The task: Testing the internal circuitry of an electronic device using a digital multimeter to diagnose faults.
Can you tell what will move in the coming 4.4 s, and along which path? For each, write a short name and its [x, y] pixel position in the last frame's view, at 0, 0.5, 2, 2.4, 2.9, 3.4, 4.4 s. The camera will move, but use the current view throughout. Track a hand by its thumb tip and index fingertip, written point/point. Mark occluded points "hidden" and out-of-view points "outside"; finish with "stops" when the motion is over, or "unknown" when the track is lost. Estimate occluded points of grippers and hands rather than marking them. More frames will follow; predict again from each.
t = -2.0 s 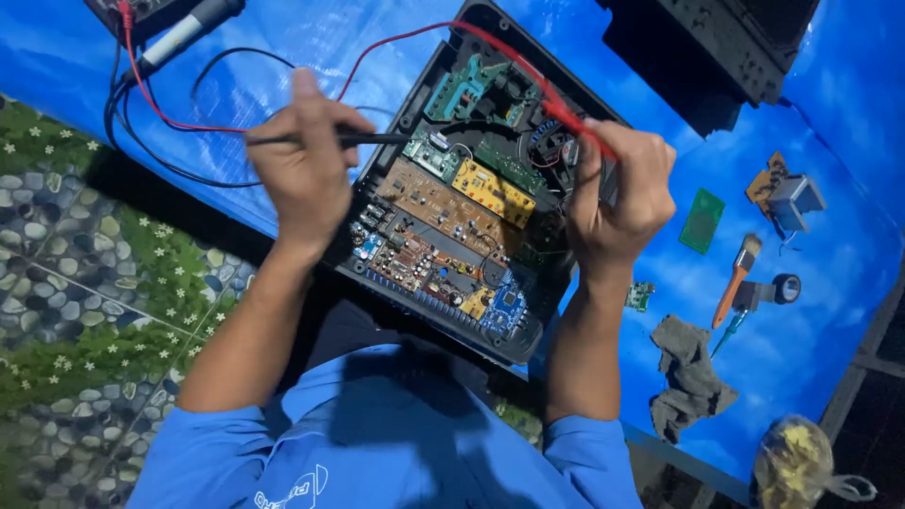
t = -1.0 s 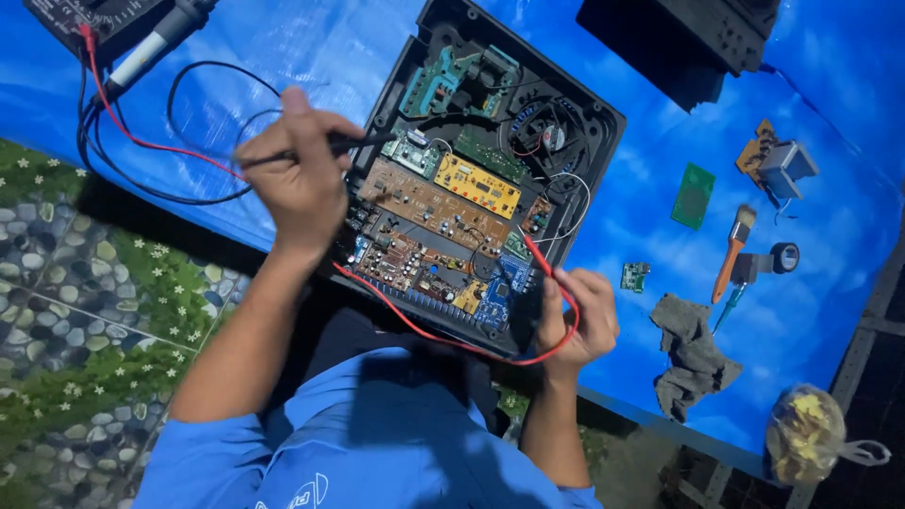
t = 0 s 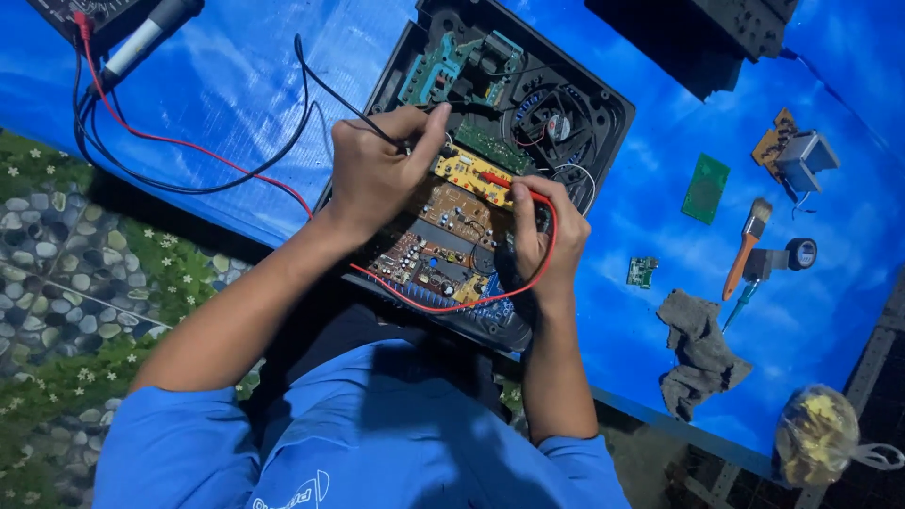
red multimeter probe: [502, 182] [479, 179] [472, 182] [471, 181] [471, 182] [476, 178] [478, 177]
black multimeter probe: [407, 147] [409, 156] [412, 156] [411, 155] [410, 155] [421, 140] [433, 142]
left hand: [445, 104]/[439, 146] [445, 125]/[426, 159] [447, 127]/[428, 157] [447, 127]/[431, 155] [444, 126]/[435, 148] [454, 112]/[440, 141] [464, 115]/[441, 149]
right hand: [519, 184]/[512, 179] [493, 178]/[489, 175] [486, 180]/[482, 178] [487, 180]/[483, 178] stops

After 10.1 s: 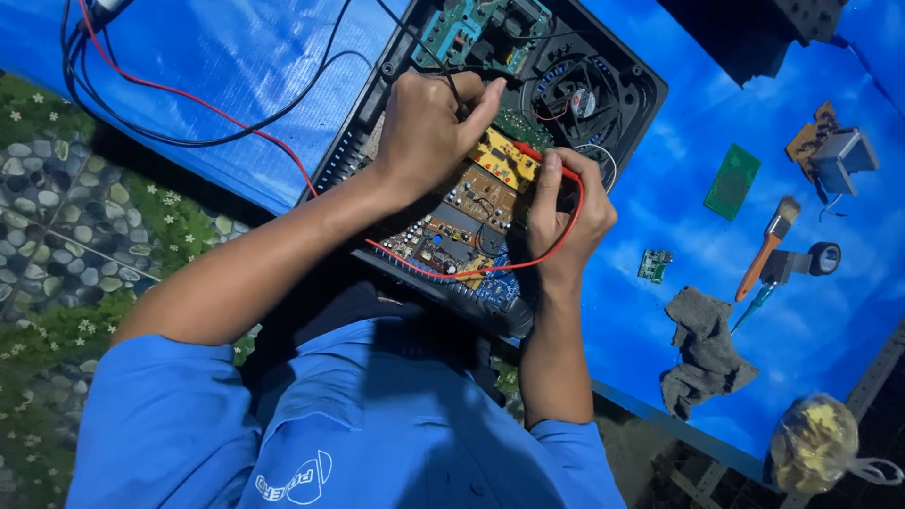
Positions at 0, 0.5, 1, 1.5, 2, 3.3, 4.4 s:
red multimeter probe: [534, 154] [543, 159] [536, 166] [529, 171] stops
black multimeter probe: [462, 112] [475, 110] [481, 119] [476, 132] [476, 133] [475, 130] [483, 138]
left hand: [503, 83]/[477, 126] [515, 85]/[481, 129] [521, 96]/[491, 133] [513, 109]/[480, 146] [512, 109]/[473, 146] [515, 106]/[478, 148] [521, 118]/[484, 155]

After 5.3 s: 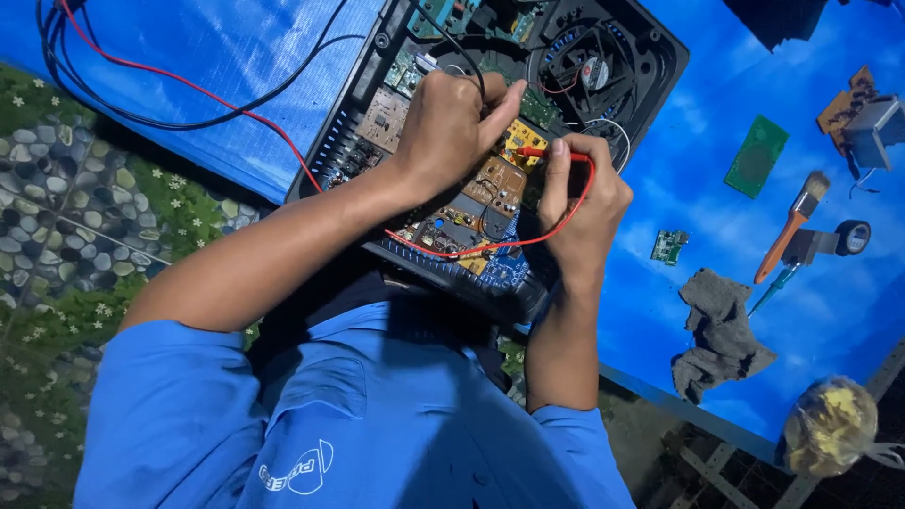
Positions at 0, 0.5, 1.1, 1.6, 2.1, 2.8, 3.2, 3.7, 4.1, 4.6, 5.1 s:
black multimeter probe: [485, 109] [488, 112] [493, 114] [491, 111] [495, 99] [499, 93] [506, 98] [508, 103] [509, 106] [504, 105] [502, 104]
left hand: [523, 87]/[476, 126] [527, 89]/[483, 129] [531, 92]/[488, 131] [532, 90]/[486, 129] [535, 79]/[486, 126] [536, 69]/[497, 114] [543, 77]/[497, 118] [545, 83]/[495, 122] [546, 88]/[496, 125] [542, 83]/[497, 121] [539, 83]/[493, 122]

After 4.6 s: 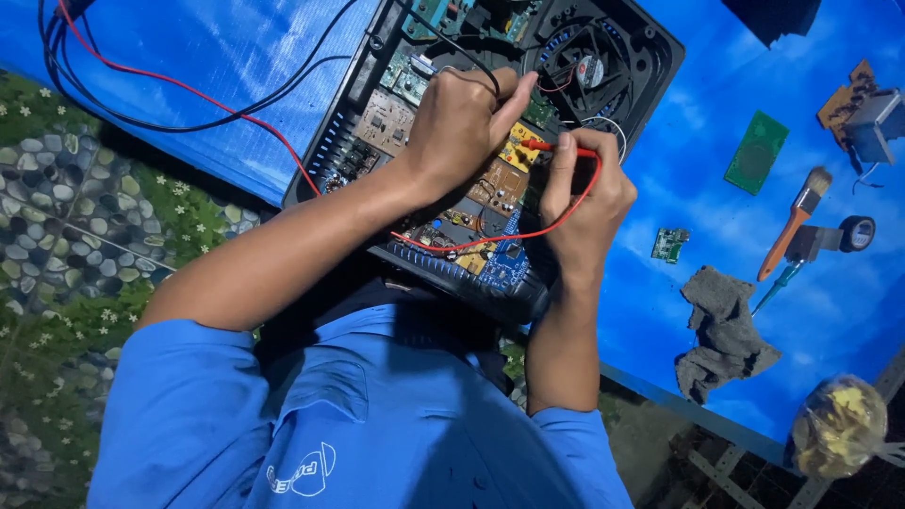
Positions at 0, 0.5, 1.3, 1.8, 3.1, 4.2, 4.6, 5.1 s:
left hand: [535, 81]/[491, 119] [532, 81]/[487, 120] [533, 79]/[487, 117] [533, 79]/[486, 118] [547, 90]/[515, 123] [540, 89]/[509, 124] stops

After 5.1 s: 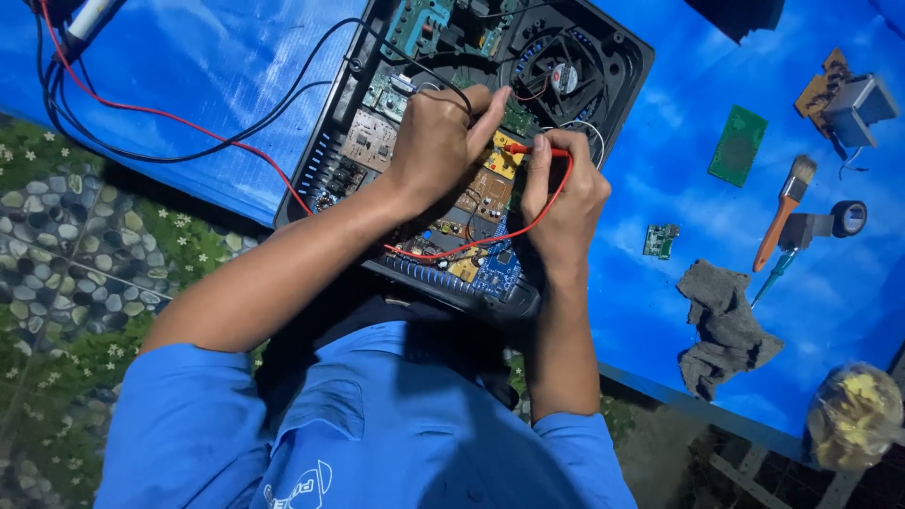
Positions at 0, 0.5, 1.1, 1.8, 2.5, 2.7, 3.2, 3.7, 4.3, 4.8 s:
red multimeter probe: [525, 148] [524, 161] [523, 171] [522, 169] [521, 166] [521, 166] [521, 167] [521, 166] [522, 168] [515, 172]
black multimeter probe: [470, 117] [468, 118] [469, 127] [465, 129] [478, 151] [482, 149] [492, 141] [497, 116] stops
left hand: [509, 96]/[483, 131] [508, 105]/[489, 143] [505, 111]/[465, 153] [501, 114]/[463, 156] [508, 136]/[479, 158] [510, 136]/[483, 153] [514, 130]/[489, 143] [517, 107]/[486, 135] stops
right hand: [542, 140]/[537, 146] [539, 148]/[538, 156] [537, 156]/[537, 164] [538, 154]/[537, 164] [540, 153]/[538, 162] [540, 154]/[538, 161] [539, 154]/[539, 162] [539, 153]/[538, 160] [539, 155]/[538, 162] [530, 158]/[530, 166]

